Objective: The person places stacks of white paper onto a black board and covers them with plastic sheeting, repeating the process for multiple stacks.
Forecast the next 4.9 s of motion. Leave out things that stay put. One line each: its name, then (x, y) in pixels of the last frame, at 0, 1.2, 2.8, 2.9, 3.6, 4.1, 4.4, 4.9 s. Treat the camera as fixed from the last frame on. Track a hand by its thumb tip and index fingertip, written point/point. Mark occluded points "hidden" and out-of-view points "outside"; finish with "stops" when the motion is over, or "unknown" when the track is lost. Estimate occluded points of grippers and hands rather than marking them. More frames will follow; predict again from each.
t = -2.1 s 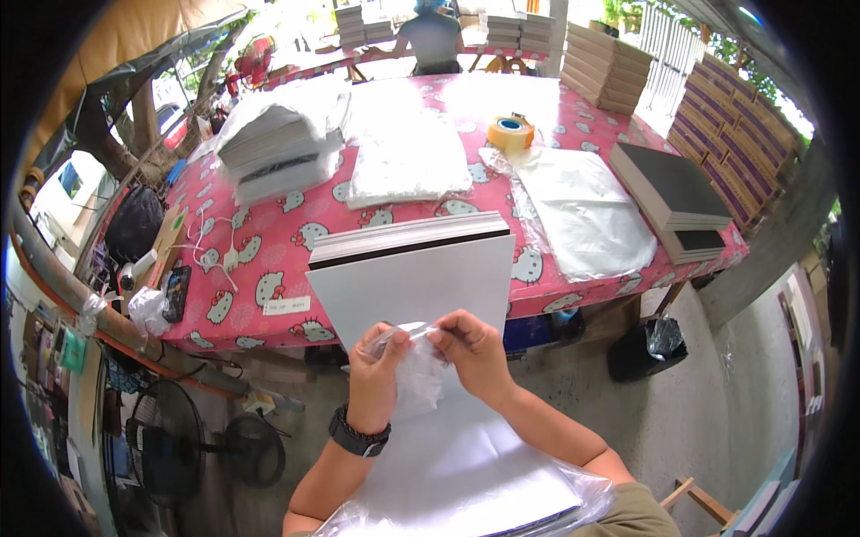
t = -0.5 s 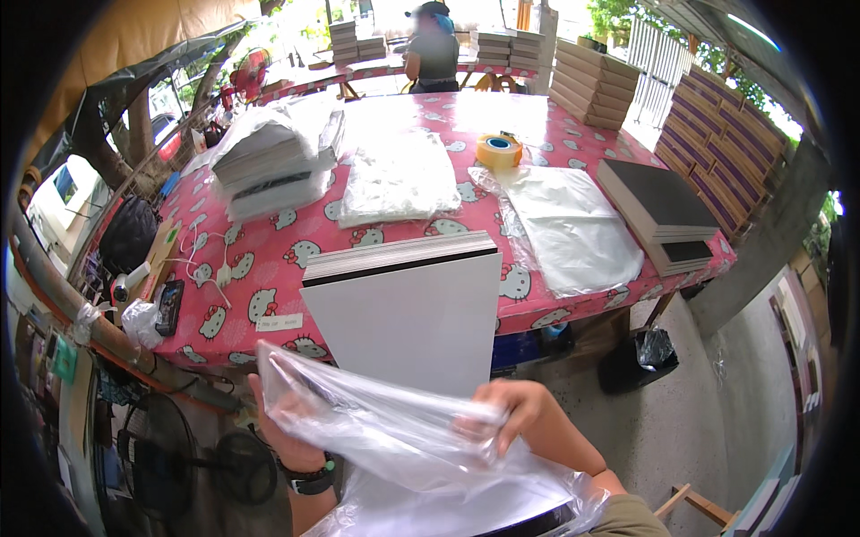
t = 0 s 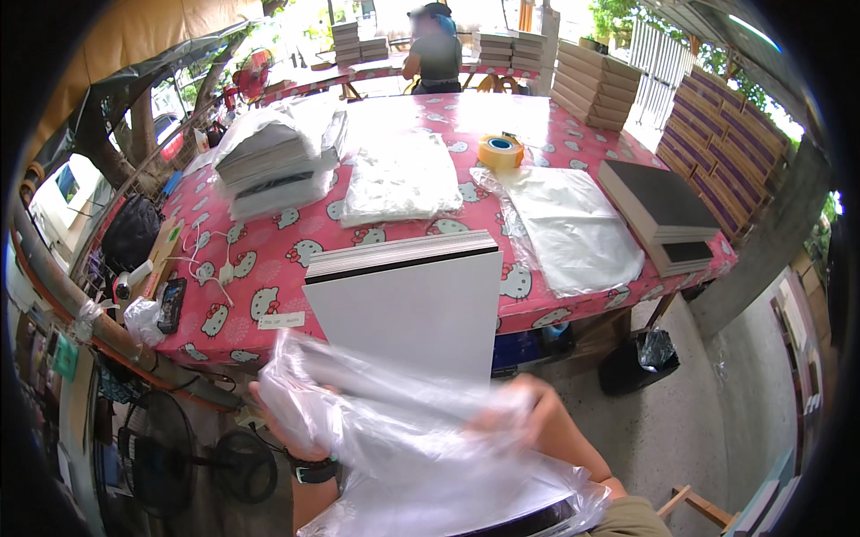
clear plastic bag: (396, 419) (417, 345) (452, 498) stops
black and white board: (407, 317) (418, 355) (444, 490) stops
clear plastic bag: (571, 228) (571, 228) (571, 228) (571, 228) (579, 231) (517, 341) (420, 393) (407, 387)
left hand: (276, 421)/(308, 379) (318, 367)/(329, 365) (380, 432)/(379, 427) (380, 433)/(379, 427) (379, 430)/(379, 425) (370, 406)/(369, 365) (413, 368)/(416, 364) (398, 353)/(403, 345)
right hand: (537, 430)/(513, 428) (513, 320)/(506, 314) (551, 281)/(559, 278) (552, 280)/(558, 276) (592, 260)/(595, 253) (462, 444)/(449, 440) (420, 330)/(416, 321) (415, 358)/(415, 353)

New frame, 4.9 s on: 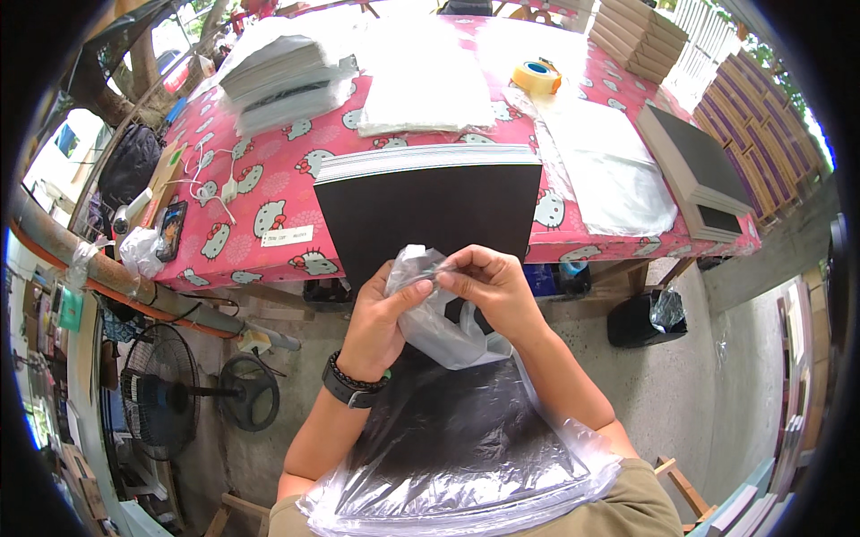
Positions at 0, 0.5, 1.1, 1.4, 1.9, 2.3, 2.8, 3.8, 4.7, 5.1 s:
clear plastic bag: (438, 315) (437, 320) (436, 326) (435, 328) (439, 327) (440, 338) (432, 323) (488, 271) (409, 370) (424, 337)
clear plastic bag: hidden hidden hidden hidden hidden hidden hidden (265, 294) (350, 285) (275, 319)
left hand: (423, 273)/(428, 265) (415, 273)/(431, 275) (415, 278)/(424, 280) (403, 277)/(420, 275) (409, 277)/(420, 281) (420, 286)/(432, 288) (381, 274)/(409, 278) (387, 355)/(387, 313) (263, 311)/(285, 296) (269, 319)/(297, 291)
right hand: (441, 280)/(441, 275) (438, 275)/(446, 288) (445, 272)/(449, 279) (434, 280)/(440, 286) (446, 286)/(449, 297) (440, 292)/(447, 300) (456, 267)/(456, 284) (414, 326)/(410, 315) (529, 414)/(504, 413) (545, 409)/(522, 425)

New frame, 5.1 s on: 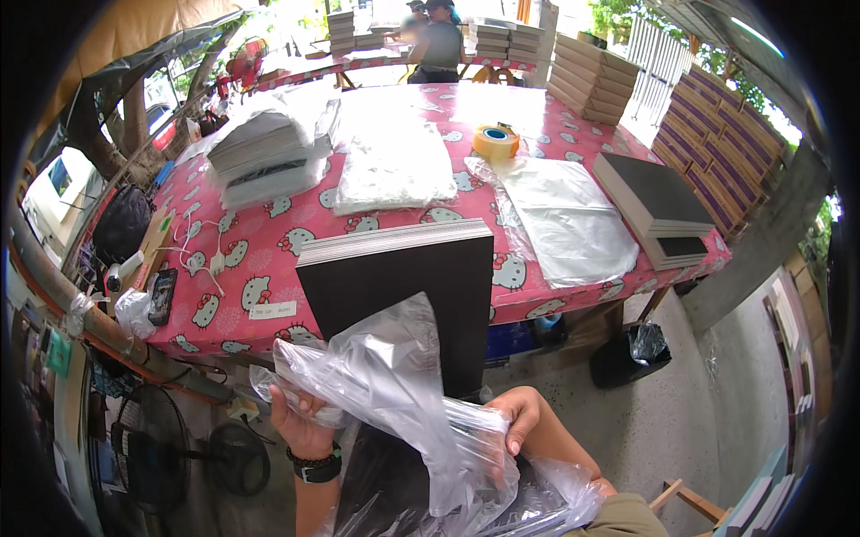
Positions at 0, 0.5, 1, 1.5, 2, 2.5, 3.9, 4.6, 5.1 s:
clear plastic bag: (396, 396) (378, 404) (399, 289) (409, 340) (401, 324) (440, 466) (438, 475) stops
black and white board: (407, 302) (407, 302) (410, 350) (421, 375) (405, 339) (437, 463) (435, 472) stops
clear plastic bag: (266, 385) (239, 386) (321, 366) (307, 380) (331, 405) (333, 385) (389, 365) (434, 368) (399, 414)
left hand: (260, 385)/(285, 360) (242, 390)/(269, 357) (302, 305)/(297, 262) (291, 340)/(286, 329) (317, 375)/(315, 376) (356, 417)/(359, 413) (387, 334)/(407, 307) (352, 370)/(362, 369) (339, 382)/(363, 371)
right hand: (517, 451)/(497, 468) (509, 415)/(481, 413) (501, 279)/(491, 240) (523, 305)/(523, 305) (510, 340)/(501, 337) (486, 387)/(484, 384) (423, 336)/(419, 338) (533, 292)/(521, 315) (421, 422)/(430, 422)

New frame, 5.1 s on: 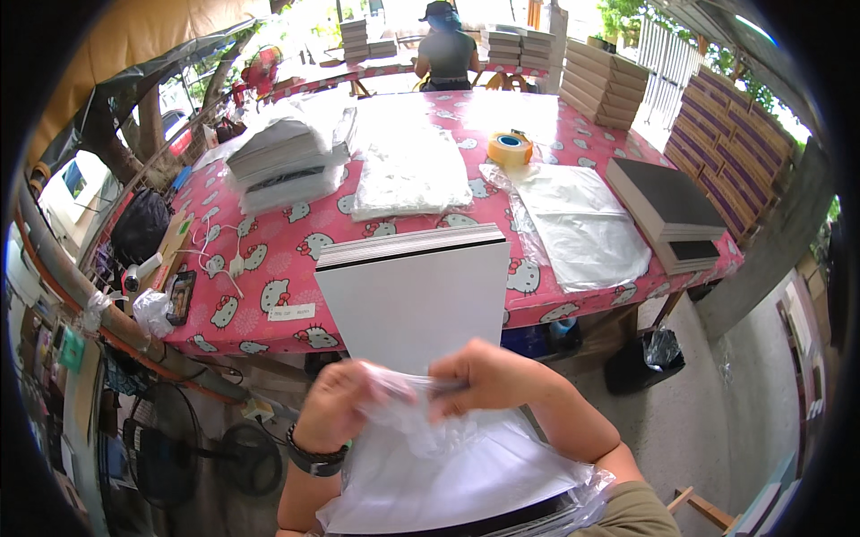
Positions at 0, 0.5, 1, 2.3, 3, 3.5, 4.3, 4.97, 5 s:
clear plastic bag: (417, 409) (448, 385) (426, 294) (461, 483) stops
black and white board: (417, 306) (417, 306) (432, 338) (452, 474) stops
clear plastic bag: (580, 226) (580, 226) (580, 226) (580, 226) (580, 226) (587, 232) (589, 239) (437, 364) (433, 363)
left hand: (360, 377)/(383, 367) (287, 402)/(331, 397) (320, 290)/(299, 257) (335, 387)/(338, 382) (373, 418)/(370, 416) (370, 418)/(370, 414) (318, 394)/(308, 380) (425, 343)/(417, 344) (423, 342)/(414, 342)
right hand: (437, 417)/(446, 417) (576, 337)/(529, 316) (529, 267)/(523, 241) (517, 356)/(509, 353) (542, 316)/(540, 314) (580, 262)/(581, 264) (581, 262)/(583, 253) (440, 346)/(437, 332) (441, 343)/(440, 331)

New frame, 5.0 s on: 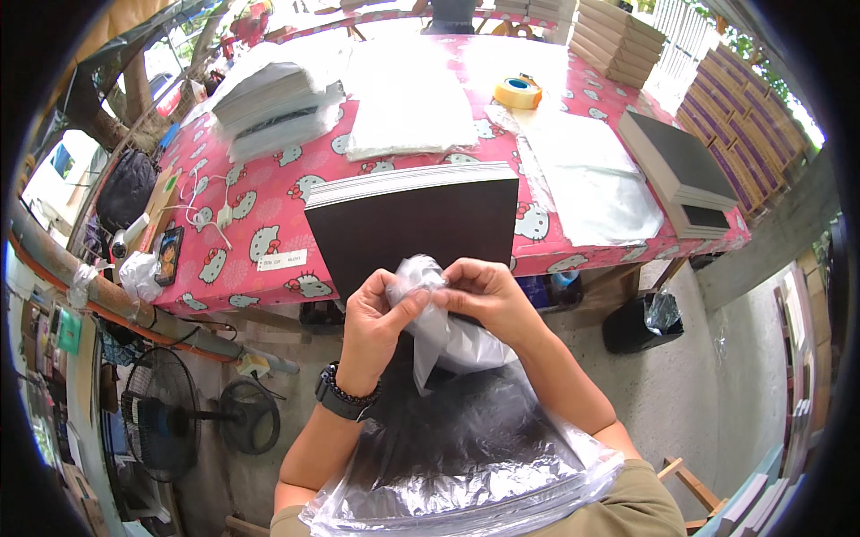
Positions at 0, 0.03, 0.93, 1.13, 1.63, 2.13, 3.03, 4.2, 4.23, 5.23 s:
clear plastic bag: (441, 322) (437, 320) (429, 327) (433, 328) (428, 318) (432, 307) (445, 373) (423, 235) (423, 234) (454, 422)
black and white board: (414, 242) (414, 242) (414, 242) (414, 242) (414, 242) (414, 242) (414, 242) (428, 298) (428, 297) (451, 419)
left hand: (423, 293)/(413, 293) (421, 292)/(410, 291) (409, 288)/(418, 285) (413, 288)/(419, 288) (369, 279)/(402, 289) (245, 339)/(251, 334) (314, 377)/(356, 389) (310, 241)/(291, 205) (304, 241)/(288, 205) (370, 373)/(367, 374)
right hand: (440, 296)/(436, 279) (441, 292)/(439, 279) (430, 292)/(437, 293) (431, 289)/(440, 289) (451, 263)/(453, 274) (615, 234)/(604, 237) (583, 353)/(546, 355) (528, 216)/(523, 173) (526, 218)/(523, 176) (508, 346)/(504, 343)

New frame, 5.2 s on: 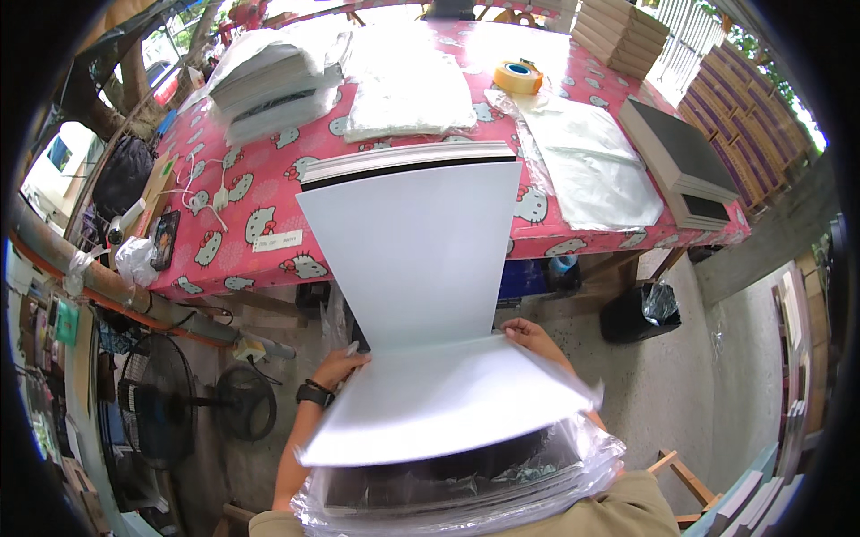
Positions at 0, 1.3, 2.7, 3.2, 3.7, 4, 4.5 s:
clear plastic bag: (336, 320) (408, 286) (392, 325) (426, 213) (420, 276) (427, 300) (422, 250)
black and white board: (419, 252) (419, 252) (419, 252) (421, 266) (422, 285) (427, 304) (419, 252)
left hand: (366, 355)/(364, 356) (389, 251)/(405, 256) (243, 319)/(269, 301) (299, 212)/(290, 188) (320, 295)/(333, 292) (360, 343)/(360, 334) (360, 331)/(354, 323)
right hand: (506, 330)/(502, 327) (423, 258)/(425, 266) (552, 364)/(497, 344) (532, 191)/(531, 166) (533, 263)/(523, 255) (500, 318)/(495, 308) (498, 310)/(500, 303)

